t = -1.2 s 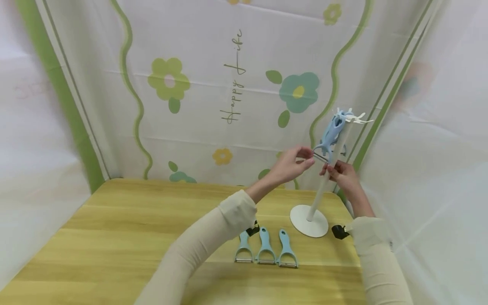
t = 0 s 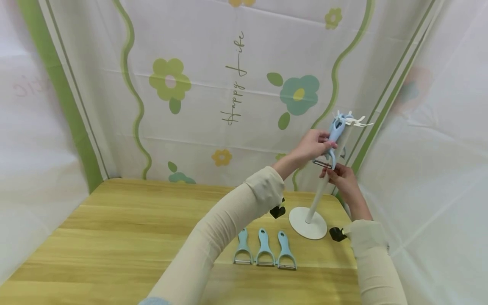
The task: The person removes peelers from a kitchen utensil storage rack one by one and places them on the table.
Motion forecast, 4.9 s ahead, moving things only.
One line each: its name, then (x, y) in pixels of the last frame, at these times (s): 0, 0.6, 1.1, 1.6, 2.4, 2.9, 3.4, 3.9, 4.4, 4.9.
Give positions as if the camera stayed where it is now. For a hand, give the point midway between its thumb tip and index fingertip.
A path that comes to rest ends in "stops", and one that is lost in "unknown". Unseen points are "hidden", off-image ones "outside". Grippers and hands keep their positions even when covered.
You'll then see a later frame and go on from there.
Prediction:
periwinkle blue peeler: (332, 142) (330, 143) (307, 153) (296, 166) (277, 182) (263, 195) (253, 207) (242, 213) (232, 222) (223, 233)
left hand: (337, 140) (333, 139) (312, 152) (301, 167) (281, 184) (266, 197) (256, 208) (245, 215) (233, 224) (224, 236)

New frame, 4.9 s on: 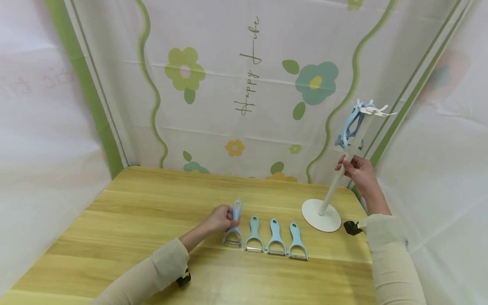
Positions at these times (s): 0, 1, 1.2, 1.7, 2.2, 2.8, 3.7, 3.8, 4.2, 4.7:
periwinkle blue peeler: (235, 223) (233, 231) stops
light aqua peeler: (348, 127) (348, 127) (348, 127) (348, 127) (352, 128) (357, 134) stops
left hand: (236, 225) (233, 233) (233, 234) (232, 224) (232, 220) (246, 216) (321, 174) (326, 168) (353, 133) (361, 127)

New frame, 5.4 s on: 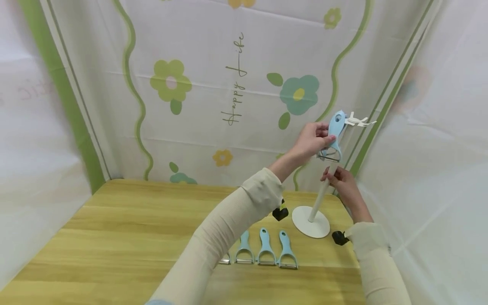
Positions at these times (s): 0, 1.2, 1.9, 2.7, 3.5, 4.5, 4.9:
light aqua peeler: (333, 136) (283, 170) (253, 186) (222, 213) (202, 238) (209, 242) (210, 243)
left hand: (338, 134) (287, 171) (255, 188) (224, 213) (203, 237) (205, 245) (205, 245)

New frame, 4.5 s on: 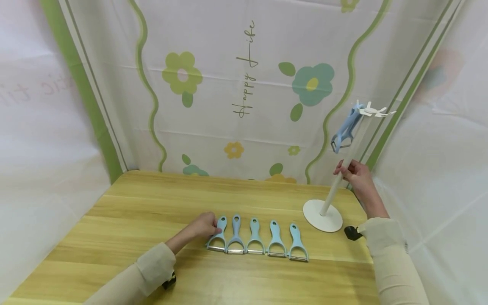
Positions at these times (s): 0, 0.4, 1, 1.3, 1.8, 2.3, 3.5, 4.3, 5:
periwinkle blue peeler: (345, 130) (345, 130) (345, 130) (345, 130) (346, 131) (347, 132) (355, 138) (355, 139) (353, 136)
left hand: (216, 236) (216, 236) (224, 212) (242, 205) (241, 208) (244, 204) (341, 151) (360, 133) (356, 131)
right hand: (340, 167) (340, 167) (340, 167) (341, 165) (348, 160) (346, 160) stops

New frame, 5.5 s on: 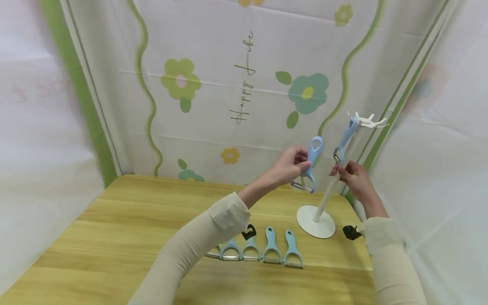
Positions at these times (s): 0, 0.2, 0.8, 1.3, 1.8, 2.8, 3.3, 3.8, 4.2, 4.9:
periwinkle blue peeler: (310, 164) (298, 173) (272, 190) (256, 202) (241, 208) (208, 220) (196, 227) (196, 231) stops
left hand: (313, 161) (301, 169) (274, 188) (259, 202) (244, 208) (211, 219) (198, 225) (195, 232) (194, 233) (199, 216)

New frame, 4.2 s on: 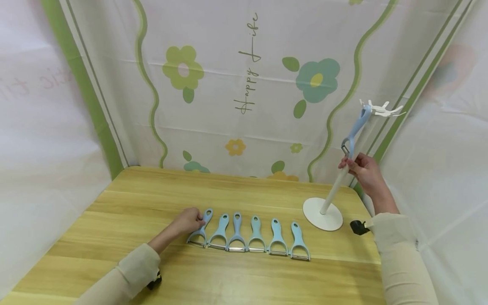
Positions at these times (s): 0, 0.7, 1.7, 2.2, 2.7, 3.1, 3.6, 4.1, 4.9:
periwinkle blue peeler: (355, 130) (355, 130) (365, 136) (365, 136) (363, 136) (364, 131) (350, 133) (323, 142) (292, 157)
left hand: (199, 226) (204, 210) (301, 177) (365, 133) (372, 131) (373, 126) (359, 129) (332, 140) (298, 155)

